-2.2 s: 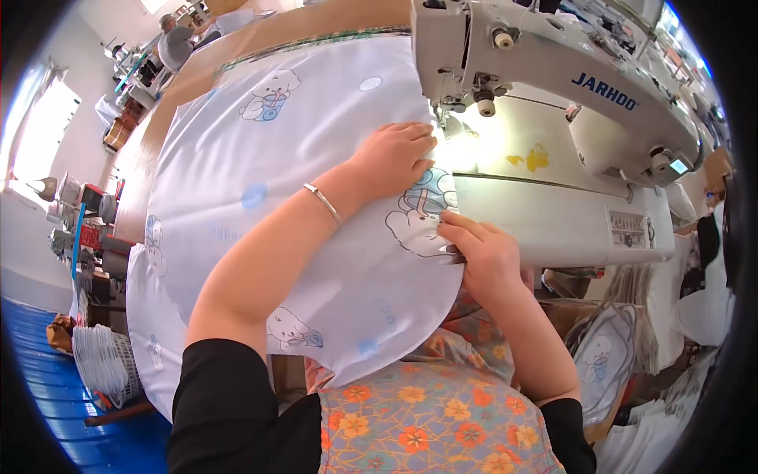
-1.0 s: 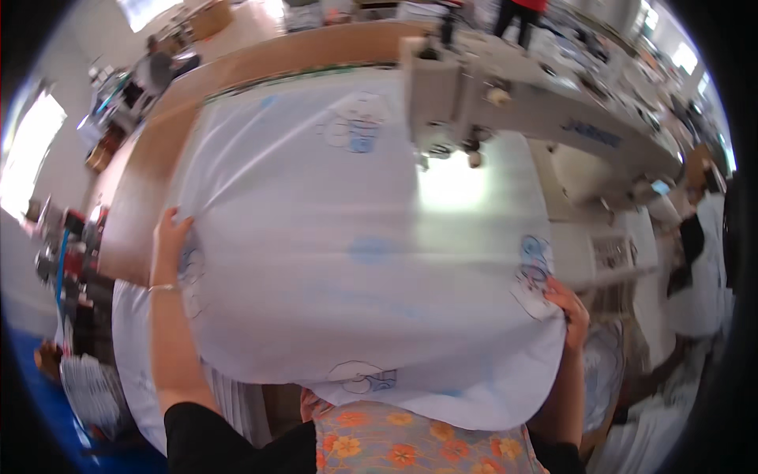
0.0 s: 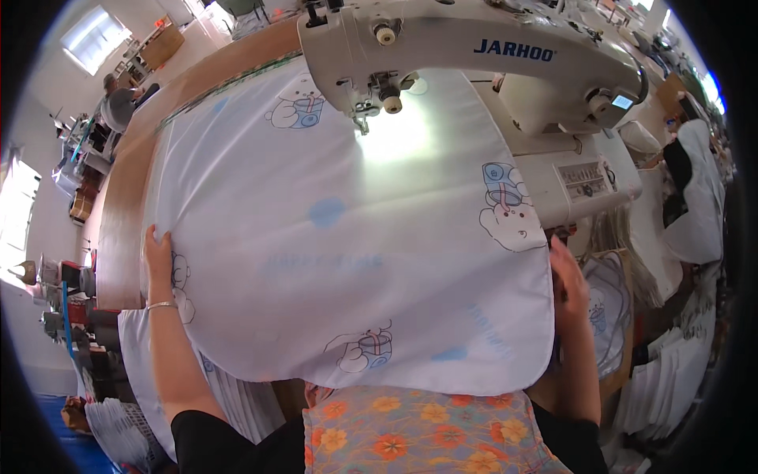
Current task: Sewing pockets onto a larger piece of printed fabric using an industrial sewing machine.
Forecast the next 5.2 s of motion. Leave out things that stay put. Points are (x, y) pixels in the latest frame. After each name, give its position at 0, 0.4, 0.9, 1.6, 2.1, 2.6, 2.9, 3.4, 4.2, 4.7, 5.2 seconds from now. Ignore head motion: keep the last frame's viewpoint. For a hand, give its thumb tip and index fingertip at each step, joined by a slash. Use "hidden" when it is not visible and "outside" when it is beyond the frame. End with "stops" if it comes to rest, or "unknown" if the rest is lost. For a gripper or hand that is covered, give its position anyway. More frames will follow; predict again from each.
gray-trimmed pocket with puppy print: (600, 314) (600, 314) (600, 313) (568, 306) (308, 273) (331, 280) (334, 281) (311, 255) (303, 199) (298, 197) (296, 195)
small dark thread snips: hidden (521, 323) (542, 307) (582, 271) (520, 249) (436, 221) (444, 210) (412, 157) (392, 152) (391, 175) (390, 201)
left hand: (166, 234)/(154, 225) (308, 231)/(310, 197) (317, 249)/(324, 215) (441, 329)/(456, 273) (331, 202)/(333, 180) (378, 212)/(383, 207) (377, 220)/(383, 213) (286, 212)/(292, 198) (373, 168)/(371, 142) (370, 167)/(372, 146) (159, 282)/(147, 281)
right hand: (543, 276)/(548, 255) (526, 324)/(523, 315) (579, 322)/(582, 322) (558, 277)/(556, 271) (399, 256)/(377, 238) (404, 213)/(399, 202) (406, 220)/(402, 212) (388, 180)/(393, 179) (399, 152)/(382, 140) (408, 203)/(386, 187) (401, 195)/(383, 180)

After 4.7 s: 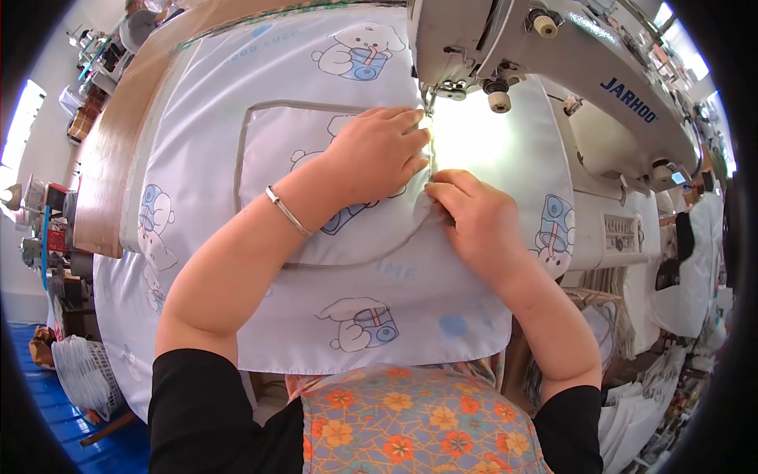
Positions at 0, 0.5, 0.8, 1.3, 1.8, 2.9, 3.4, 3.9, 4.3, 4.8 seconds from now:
large lavender puppy-print fabric panel: (349, 201) (347, 199) (356, 190) (353, 186) (356, 185) (362, 181) (358, 180) (367, 182) (359, 184) (360, 179)
gray-trimmed pocket with puppy print: (332, 184) (332, 173) (337, 154) (335, 155) (341, 161) (337, 122) (335, 106) (332, 108) (325, 116) (324, 116)
small dark thread snips: (438, 173) (430, 203) (438, 202) (441, 235) (436, 239) (544, 331) (550, 325) (557, 316) (592, 215) hidden
left hand: (417, 156)/(424, 131) (137, 232)/(125, 229) (228, 217)/(221, 184) (260, 227)/(270, 203) (413, 208)/(433, 175) (415, 160)/(425, 145) (405, 141)/(420, 136) (403, 134)/(418, 125) (401, 135)/(415, 125) (406, 139)/(417, 125)
right hand: (451, 211)/(433, 188) (444, 199)/(431, 178) (452, 203)/(436, 179) (452, 227)/(431, 208) (444, 231)/(427, 211) (523, 328)/(527, 319) (506, 330)/(512, 319) (540, 301)/(566, 284) (584, 207)/(596, 190) (456, 325)/(463, 310)

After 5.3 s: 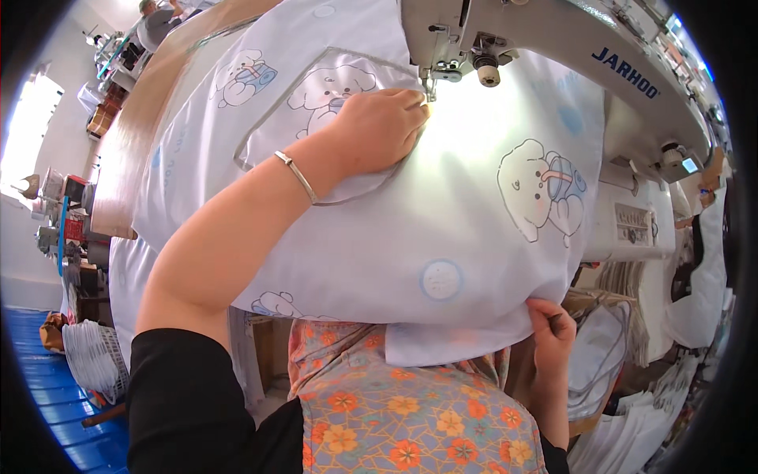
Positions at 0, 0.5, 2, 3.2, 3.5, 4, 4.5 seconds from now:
large lavender puppy-print fabric panel: (373, 172) (385, 169) (385, 160) (385, 164) (381, 168) (376, 172) (371, 185)
gray-trimmed pocket with puppy print: (334, 121) (347, 129) (348, 102) (340, 88) (337, 88) (334, 97) (334, 124)
left hand: (416, 127)/(420, 114) (426, 142)/(424, 119) (412, 152)/(430, 128) (400, 125)/(423, 112) (406, 119)/(418, 112) (415, 119)/(424, 110) (424, 137)/(422, 116)
right hand: (532, 312)/(530, 305) (601, 234)/(597, 224) (528, 313)/(534, 303) (594, 203)/(606, 171) (495, 296)/(496, 269) (496, 289)/(490, 276) (579, 200)/(571, 189)

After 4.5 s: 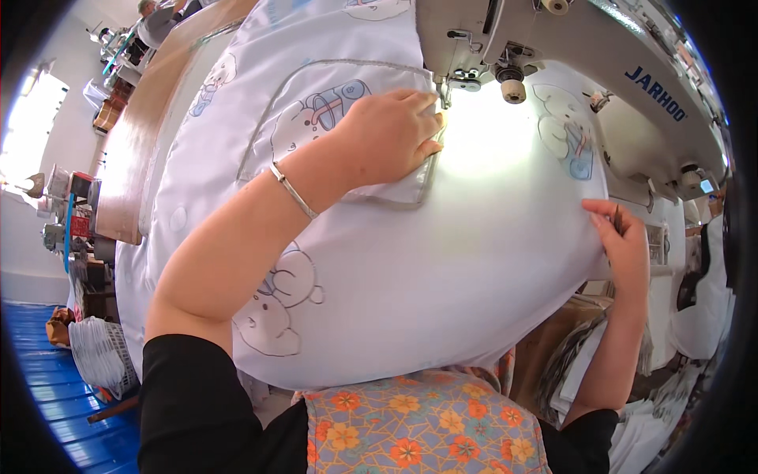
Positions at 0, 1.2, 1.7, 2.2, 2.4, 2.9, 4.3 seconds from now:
large lavender puppy-print fabric panel: (379, 196) (363, 208) (364, 198) (368, 166) (370, 150) (357, 140) (303, 131)
gray-trimmed pocket with puppy print: (340, 130) (342, 141) (345, 129) (349, 91) (350, 76) (344, 64) (326, 66)
small dark thread snips: (618, 220) (453, 227) (458, 213) (460, 161) (462, 146) (484, 140) (504, 272)
left hand: (436, 146)/(434, 122) (242, 205)/(263, 175) (244, 190)/(264, 163) (256, 148)/(272, 127) (261, 135)/(276, 116) (260, 119)/(270, 99) (359, 312)/(370, 293)
right hand: (594, 218)/(587, 204) (460, 220)/(450, 207) (471, 212)/(456, 195) (474, 167)/(456, 145) (475, 153)/(455, 130) (489, 140)/(469, 118) (492, 283)/(493, 253)

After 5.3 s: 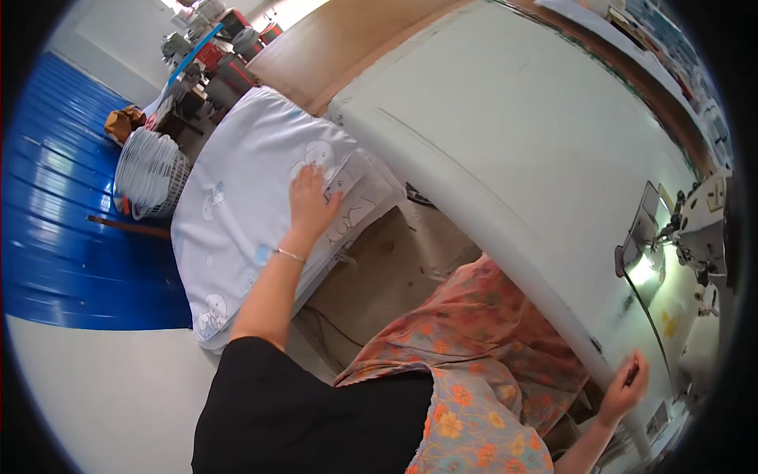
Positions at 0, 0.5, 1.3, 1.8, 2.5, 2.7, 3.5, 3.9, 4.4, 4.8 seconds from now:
large lavender puppy-print fabric panel: (338, 201) (290, 160) (473, 181) (517, 231) (526, 239) (524, 240) (497, 201) (509, 205) (534, 239) (534, 239)
plain gray-trimmed pocket: hidden hidden hidden hidden hidden hidden outside outside outside (595, 315)
small dark thread snips: (631, 376) (630, 374) (605, 338) hidden hidden hidden (544, 449) (570, 466) outside (624, 436)
left hand: (334, 186)/(320, 164) (290, 79)/(302, 71) (627, 251)/(641, 238) (404, 89)/(388, 71) (392, 79)/(383, 63) (401, 76)/(393, 61) (384, 59)/(378, 40) (380, 65)/(374, 44) (554, 356)/(609, 333) (561, 225)/(581, 192)
right hand: (629, 362)/(634, 351) (630, 355)/(635, 347) (600, 338)/(609, 329) (595, 422)/(603, 421) (612, 406)/(621, 405) (613, 408)/(622, 408) (543, 452)/(550, 445) outside (600, 470)/(599, 470) (597, 357)/(606, 336)

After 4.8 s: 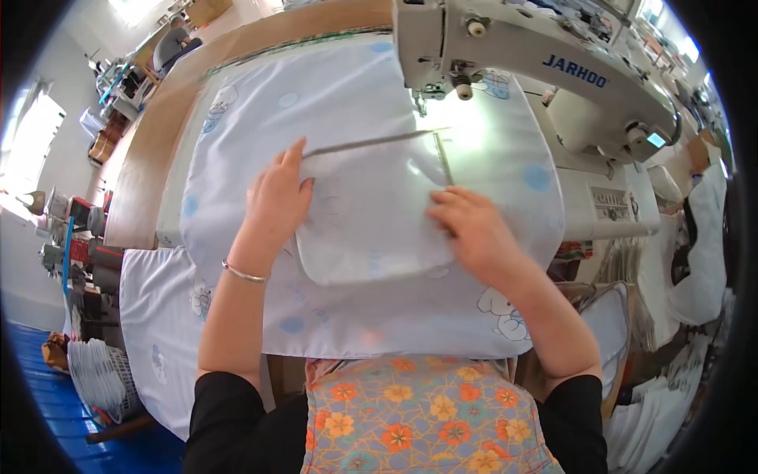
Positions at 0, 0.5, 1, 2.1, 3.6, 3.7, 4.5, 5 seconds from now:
plain gray-trimmed pocket: (370, 207) (355, 218) (371, 237) (349, 172) (351, 152) (353, 153) (349, 144) (351, 141)
small dark thread snips: (576, 248) (471, 183) (473, 174) (443, 145) (441, 201) (439, 202) (439, 205) (442, 209)
left hand: (318, 180)/(316, 147) (419, 156)/(421, 153) (412, 179)/(415, 172) (415, 148)/(420, 132) (288, 199)/(285, 186) (287, 204)/(284, 194) (250, 198)/(241, 165) (345, 184)/(356, 161)
right hand: (452, 229)/(434, 209) (447, 180)/(442, 165) (437, 182)/(437, 178) (448, 146)/(435, 131) (446, 194)/(430, 181) (449, 194)/(433, 181) (449, 200)/(431, 183) (449, 204)/(431, 186)

